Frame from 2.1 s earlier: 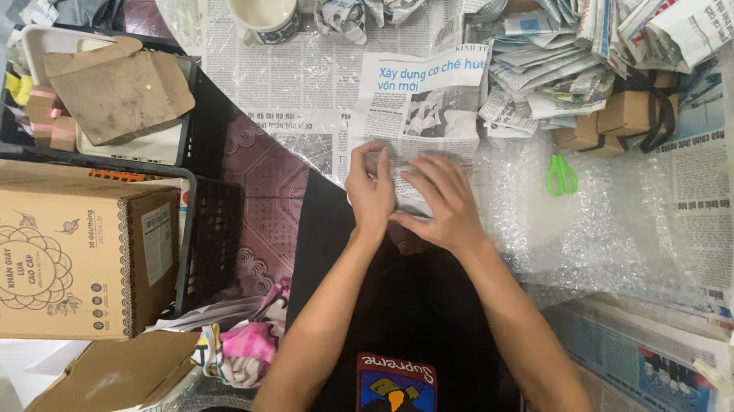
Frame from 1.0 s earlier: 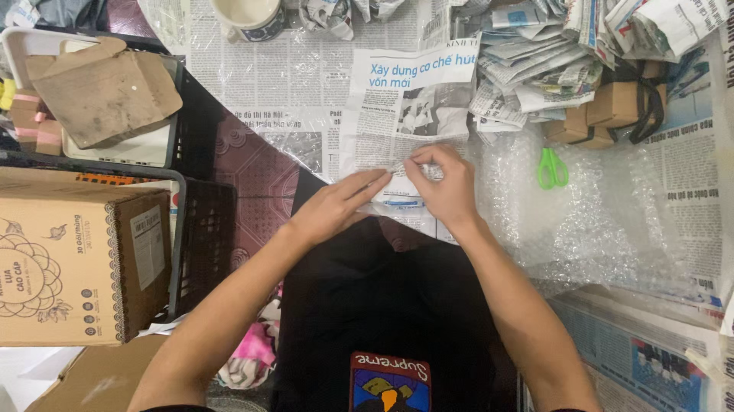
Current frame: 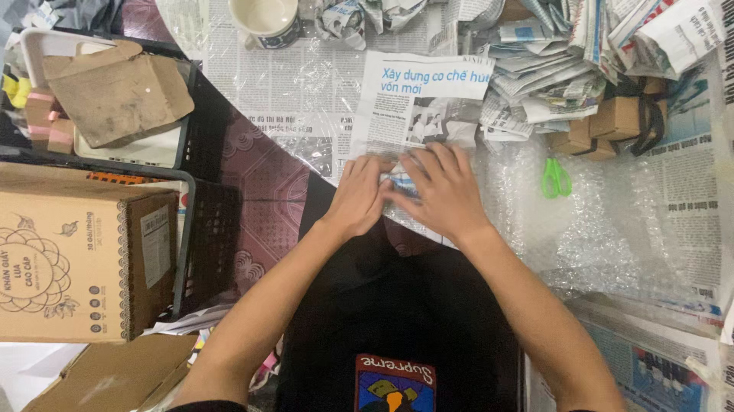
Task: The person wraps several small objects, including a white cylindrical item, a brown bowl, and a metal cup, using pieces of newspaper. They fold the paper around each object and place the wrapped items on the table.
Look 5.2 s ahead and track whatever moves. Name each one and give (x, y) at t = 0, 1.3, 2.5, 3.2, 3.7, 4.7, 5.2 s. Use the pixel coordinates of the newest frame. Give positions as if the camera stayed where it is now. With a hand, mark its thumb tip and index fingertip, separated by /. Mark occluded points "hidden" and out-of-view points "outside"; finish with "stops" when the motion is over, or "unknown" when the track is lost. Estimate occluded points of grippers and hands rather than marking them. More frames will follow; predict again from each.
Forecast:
newspaper wrapping with blue headline: (417, 130) (429, 138) (445, 138) (441, 138) (436, 139) (427, 150) (423, 149)
left hand: (388, 183)/(391, 166) (406, 170)/(405, 163) (395, 185)/(393, 167) (394, 181)/(395, 171) (392, 181)/(396, 168) (394, 208)/(392, 179) (398, 211)/(413, 170)
right hand: (390, 191)/(403, 159) (404, 196)/(411, 165) (401, 191)/(415, 170) (399, 199)/(410, 174) (394, 194)/(409, 173) (510, 181)/(513, 171) (457, 193)/(451, 184)

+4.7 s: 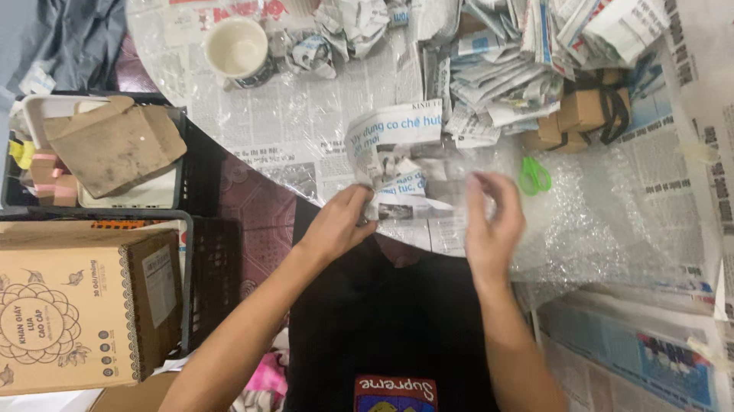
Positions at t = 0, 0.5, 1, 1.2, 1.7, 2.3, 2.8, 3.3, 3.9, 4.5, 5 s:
newspaper wrapping with blue headline: (398, 166) (394, 165) (393, 170) (395, 180) (398, 181) (391, 191) (393, 193) (396, 201) (396, 209) stops
left hand: (374, 224)/(368, 197) (376, 227)/(384, 187) (374, 227)/(383, 188) (372, 230)/(381, 189) (375, 224)/(377, 188) (378, 227)/(378, 196) (372, 201)/(374, 182) (372, 204)/(381, 178) (381, 228)/(382, 198) (382, 234)/(383, 210) (386, 230)/(381, 203)
right hand: (473, 186)/(476, 176) (433, 203)/(427, 195) (413, 213)/(407, 212) (409, 215)/(409, 211) (403, 191)/(418, 174) (403, 192)/(409, 181) (406, 190)/(408, 174) (411, 198)/(402, 178) (402, 200)/(400, 187) (409, 196)/(402, 188) (403, 200)/(391, 186)

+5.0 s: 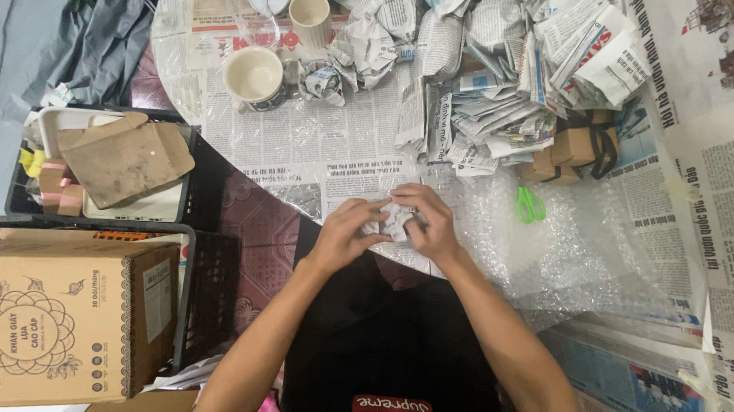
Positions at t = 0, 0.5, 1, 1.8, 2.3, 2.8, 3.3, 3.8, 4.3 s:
newspaper wrapping with blue headline: (395, 222) (385, 212) (395, 208) (391, 171) (387, 134) (388, 134) (398, 133) (392, 150) (395, 147)
left hand: (389, 244)/(386, 217) (384, 231)/(378, 206) (391, 239)/(381, 176) (411, 205)/(380, 163) (408, 154)/(388, 125) (408, 164)/(396, 114) (406, 154)/(394, 121) (404, 170)/(404, 139) (410, 172)/(402, 143)
right hand: (406, 216)/(396, 201) (383, 214)/(387, 204) (385, 229)/(390, 204) (368, 174)/(374, 141) (371, 134)/(371, 120) (367, 146)/(367, 111) (383, 123)/(385, 109) (378, 136)/(376, 124) (378, 157)/(375, 93)

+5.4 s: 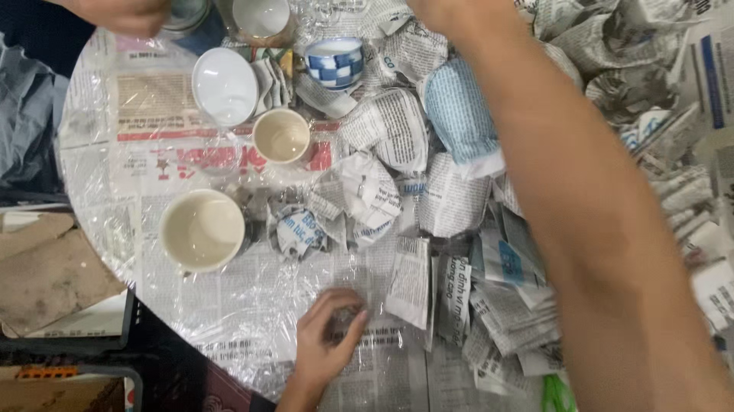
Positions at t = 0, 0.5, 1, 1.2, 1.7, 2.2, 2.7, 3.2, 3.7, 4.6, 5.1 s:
large cream mug with dark pattern: (204, 230) (204, 230) (204, 230) (204, 230) (204, 230) (204, 240) (179, 235) (183, 224) stops
small ribbed cream cup: (282, 137) (282, 137) (282, 137) (282, 137) (282, 137) (282, 137) (282, 137) (282, 137) (269, 150) (300, 362) outside
left hand: (365, 308)/(362, 298) (364, 299)/(361, 296) (351, 292)/(353, 289) (322, 283)/(327, 278) (223, 276)/(191, 259) (231, 285)/(207, 278) (233, 275)/(199, 263) (299, 194)/(296, 169) (275, 184)/(287, 172) (310, 370)/(315, 373) outside

